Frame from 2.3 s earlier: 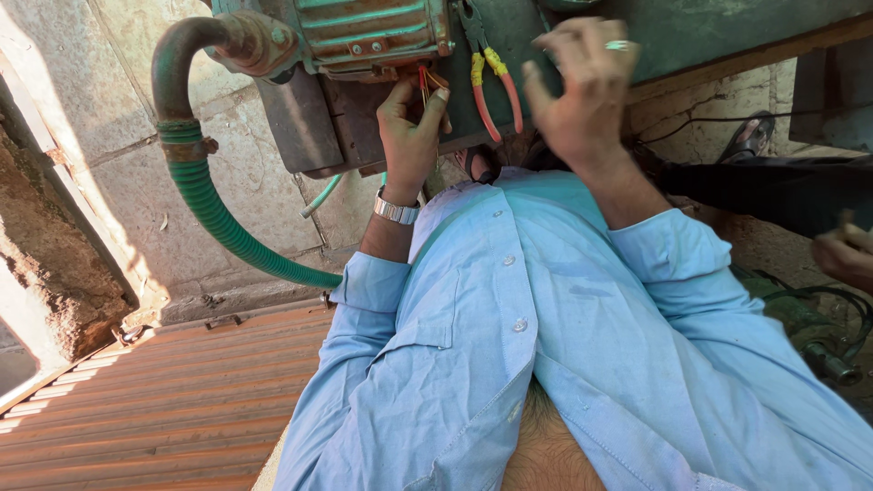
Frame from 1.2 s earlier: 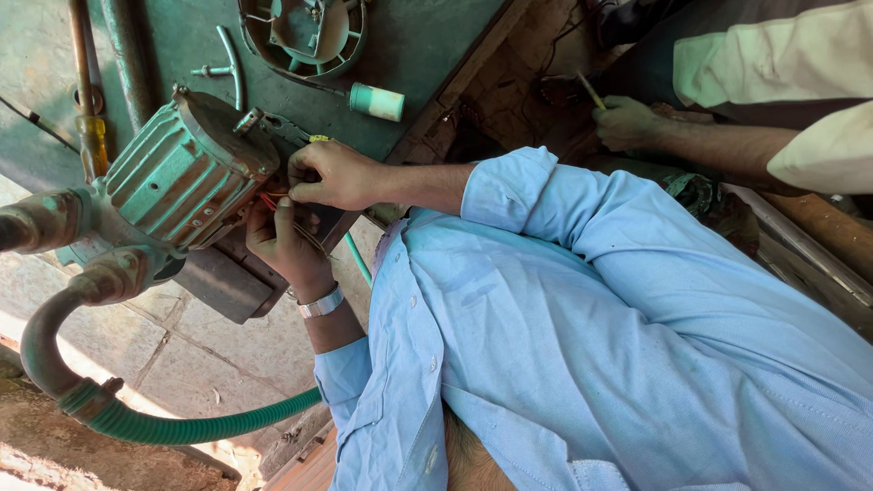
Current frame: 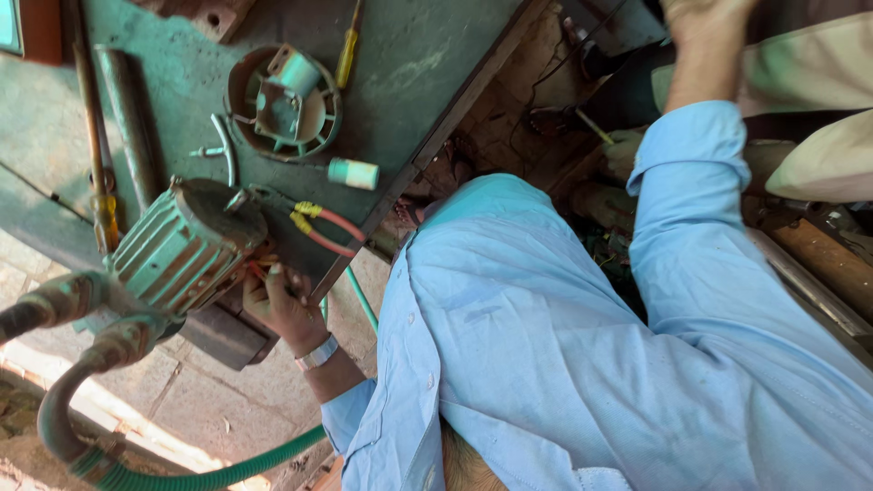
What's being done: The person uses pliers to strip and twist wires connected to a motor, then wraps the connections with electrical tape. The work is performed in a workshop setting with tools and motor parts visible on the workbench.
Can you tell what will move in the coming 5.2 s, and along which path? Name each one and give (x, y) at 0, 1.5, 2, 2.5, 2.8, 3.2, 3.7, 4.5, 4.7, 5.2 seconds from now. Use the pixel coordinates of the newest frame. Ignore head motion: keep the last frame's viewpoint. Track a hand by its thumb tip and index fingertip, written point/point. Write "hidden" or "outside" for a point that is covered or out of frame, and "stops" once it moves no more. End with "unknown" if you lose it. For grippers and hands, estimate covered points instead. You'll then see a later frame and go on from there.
small white cylindrical capacitor with lead wires: (353, 173) (353, 173) (353, 173) (353, 173) (353, 173) (341, 199) (340, 209) (330, 227) stops
bunch of red and yellow motor wires: (259, 270) (256, 269) (259, 266) (250, 274) (254, 283) (257, 301) (250, 300) (237, 297) stops
left hand: (274, 264)/(264, 255) (267, 256)/(265, 253) (269, 255)/(275, 261) (268, 259)/(269, 268) (265, 277)/(277, 285) (250, 312)/(222, 308) (243, 220)/(259, 215) (286, 206)/(289, 199) (286, 200)/(285, 192) (304, 199)/(289, 194)

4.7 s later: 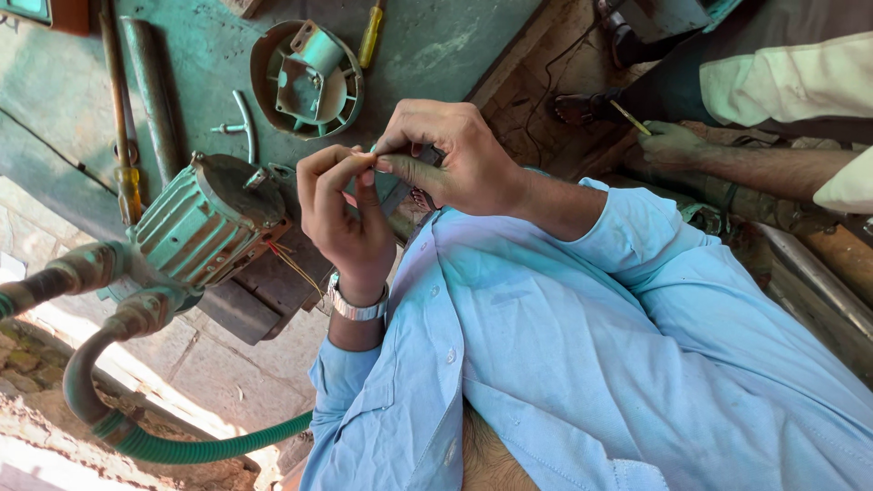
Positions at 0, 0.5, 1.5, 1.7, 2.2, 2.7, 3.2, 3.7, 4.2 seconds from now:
small white cylindrical capacitor with lead wires: (391, 188) (393, 194) (388, 148) (449, 131) (492, 103) (426, 160) (444, 160) (435, 158) (462, 145)
left hand: (363, 163)/(365, 154) (379, 165)/(368, 157) (326, 164)/(335, 164) (358, 125)/(369, 133) (487, 94)/(479, 102) (439, 134)/(429, 141) (452, 155)/(438, 163) (436, 142)/(429, 148) (446, 149)/(437, 150)
right hand: (382, 166)/(381, 153) (380, 165)/(377, 158) (373, 156)/(378, 165) (404, 132)/(411, 141) (505, 114)/(511, 121) (442, 147)/(447, 148) (453, 124)/(461, 132) (450, 161)/(454, 142) (450, 151)/(459, 145)

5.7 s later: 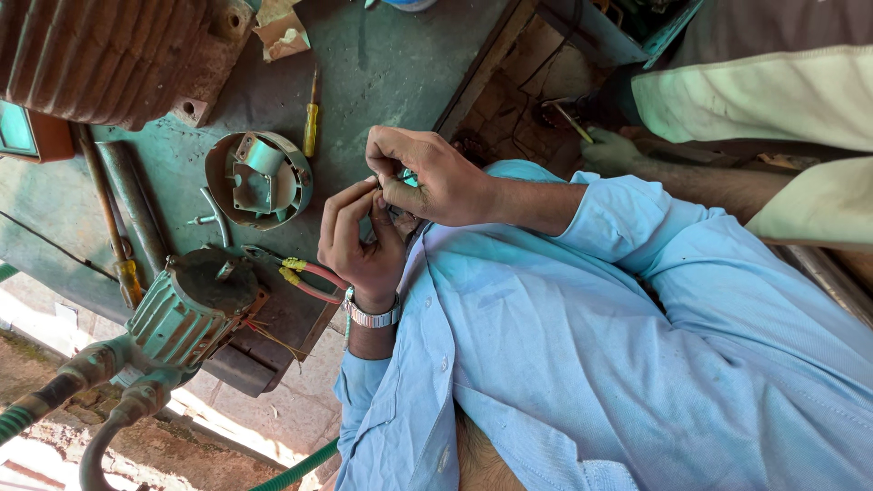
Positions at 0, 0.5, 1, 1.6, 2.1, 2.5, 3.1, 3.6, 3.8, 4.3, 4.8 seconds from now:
small white cylindrical capacitor with lead wires: (408, 177) (414, 175) (414, 175) (412, 176) (385, 192) (347, 232) (341, 274) (350, 277) stops
left hand: (377, 188)/(376, 189) (381, 190)/(378, 193) (375, 189)/(371, 194) (374, 189)/(369, 192) (356, 218)/(352, 218) (335, 258)/(341, 260) (327, 270)/(329, 273) (325, 267)/(330, 270) (312, 266)/(317, 268) (293, 266)/(302, 269) (304, 279)/(303, 277)
right hand: (384, 183)/(388, 170) (384, 177)/(392, 167) (376, 187)/(376, 170) (385, 189)/(372, 176) (361, 202)/(362, 190) (348, 228)/(353, 202) (337, 237)/(333, 212) (347, 257)/(351, 256) (344, 253)/(351, 257) (346, 256)/(350, 262) (348, 247)/(357, 252)

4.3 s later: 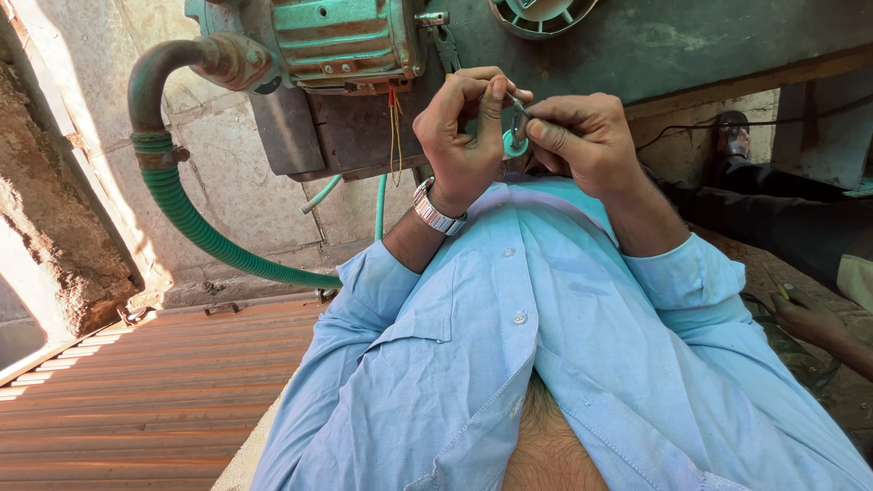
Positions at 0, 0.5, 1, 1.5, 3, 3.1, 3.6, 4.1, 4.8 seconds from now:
small white cylindrical capacitor with lead wires: (514, 143) (519, 144) (570, 126) (591, 134) (784, 192) (780, 187) outside outside outside
left hand: (502, 80)/(499, 92) (500, 102)/(499, 100) (548, 99)/(562, 78) (578, 82)/(586, 74) outside outside outside outside outside
right hand: (534, 125)/(521, 133) (550, 120)/(538, 131) (574, 98)/(569, 92) (591, 99)/(596, 84) outside outside outside outside outside

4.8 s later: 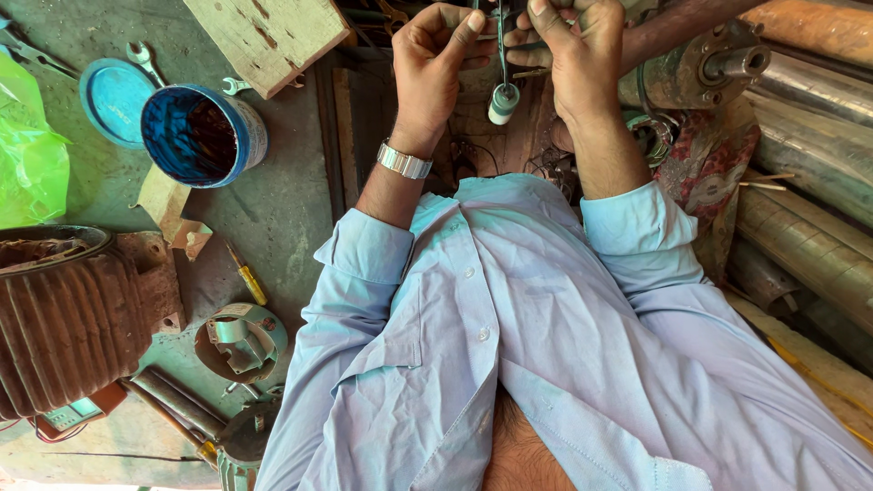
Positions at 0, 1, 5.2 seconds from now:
small white cylindrical capacitor with lead wires: (503, 104) (513, 110) (522, 50)
right hand: outside/(531, 2) (543, 8)/(542, 6) outside/(599, 16)

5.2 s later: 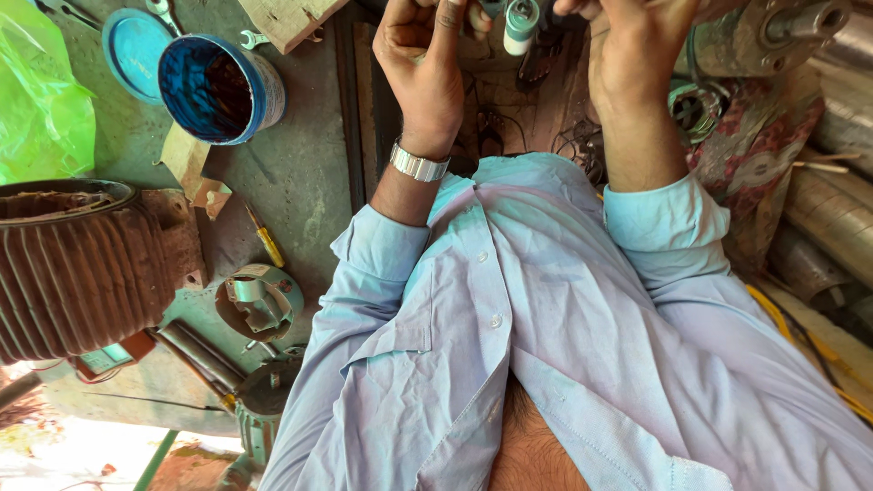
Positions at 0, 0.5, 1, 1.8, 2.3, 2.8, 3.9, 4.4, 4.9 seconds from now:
small white cylindrical capacitor with lead wires: (520, 26) (468, 34) outside (469, 14) (480, 5) (472, 57) (384, 295) (388, 290) (372, 282)
left hand: outside/(457, 5) (447, 5)/outside outside outside outside (444, 61)/(447, 32) (380, 302)/(365, 295) (401, 294)/(391, 295) (380, 282)/(379, 287)
right hand: outside outside outside outside outside (508, 6)/outside (389, 288)/(393, 275) (389, 288)/(368, 273) (385, 296)/(387, 288)

